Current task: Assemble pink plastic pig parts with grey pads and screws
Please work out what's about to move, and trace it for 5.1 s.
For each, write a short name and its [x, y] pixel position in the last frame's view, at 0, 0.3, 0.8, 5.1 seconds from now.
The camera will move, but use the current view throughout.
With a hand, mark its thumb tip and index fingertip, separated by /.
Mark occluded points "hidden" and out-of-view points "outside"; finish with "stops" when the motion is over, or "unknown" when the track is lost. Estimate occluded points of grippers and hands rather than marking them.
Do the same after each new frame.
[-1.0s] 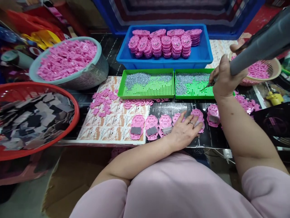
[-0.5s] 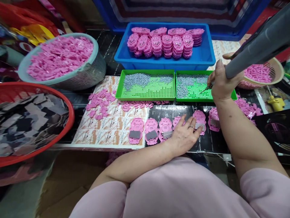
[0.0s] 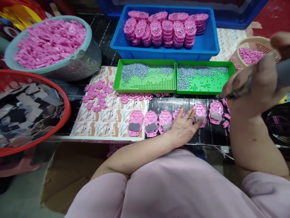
grey electric screwdriver: [270, 78] [259, 103] [250, 97] hidden
left hand: [196, 124]/[203, 118] [197, 124]/[203, 119] [198, 123]/[203, 118] [184, 129]/[182, 123]
right hand: [261, 61]/[242, 42] [226, 98]/[239, 85] [209, 101]/[216, 93] unknown

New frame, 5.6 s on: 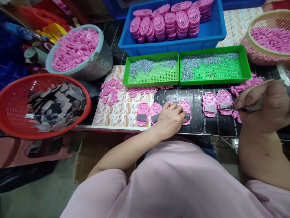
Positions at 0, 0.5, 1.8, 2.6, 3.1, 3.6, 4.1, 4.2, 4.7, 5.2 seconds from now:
grey electric screwdriver: hidden hidden hidden [238, 72] [235, 70] [254, 22] [241, 22] [242, 22] [237, 75] [234, 82]
pink pig part with dark grey pad: [184, 112] [188, 103] stops
left hand: [186, 119]/[184, 114] [191, 109]/[188, 106] stops

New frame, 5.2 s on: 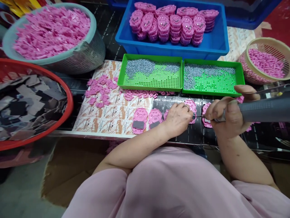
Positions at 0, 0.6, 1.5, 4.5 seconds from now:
grey electric screwdriver: [257, 111] [261, 114] [261, 111] outside
right hand: [229, 103]/[239, 94] [239, 105]/[253, 98] [235, 102]/[250, 90] [234, 72]/[233, 54]

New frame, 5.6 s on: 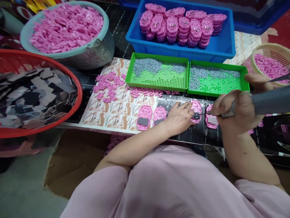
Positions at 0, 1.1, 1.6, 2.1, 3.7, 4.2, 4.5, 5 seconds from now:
grey electric screwdriver: [263, 103] [262, 94] [262, 46] [276, 89] [258, 109] [254, 98] [251, 92] [288, 123]
left hand: [194, 123]/[193, 112] [195, 122]/[192, 112] [195, 123]/[193, 110] [193, 118]/[190, 110] [195, 124]/[194, 122] [193, 123]/[194, 123] [191, 123]/[193, 124] [196, 122]/[194, 121]
right hand: [237, 98]/[251, 83] [224, 97]/[231, 82] [233, 43]/[241, 45] [267, 70]/[272, 55] [215, 105]/[224, 96] unknown

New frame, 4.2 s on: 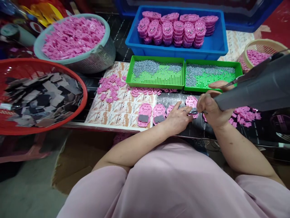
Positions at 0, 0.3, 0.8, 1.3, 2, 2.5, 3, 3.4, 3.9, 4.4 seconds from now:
grey electric screwdriver: [240, 85] [238, 80] [265, 100] [271, 111] [252, 100] [238, 84] [236, 81] [235, 79] [249, 87] [256, 101]
left hand: [191, 118]/[192, 118] [190, 119]/[192, 119] [194, 116]/[192, 116] [197, 118]/[195, 117] [194, 117]/[192, 112] [192, 120]/[195, 111] [192, 118]/[196, 111] [192, 118]/[195, 111] [192, 112]/[190, 109] [194, 114]/[188, 114]

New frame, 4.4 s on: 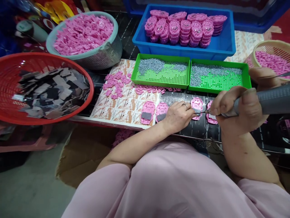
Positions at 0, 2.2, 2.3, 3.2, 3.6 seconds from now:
grey electric screwdriver: [265, 102] hidden hidden [269, 96] [266, 48]
pink pig part with light grey pad: hidden [176, 115] [176, 115] [181, 112] [185, 107]
left hand: [197, 115]/[191, 114] [179, 125]/[177, 118] [179, 123]/[177, 117] [181, 118]/[180, 114] [186, 113]/[185, 110]

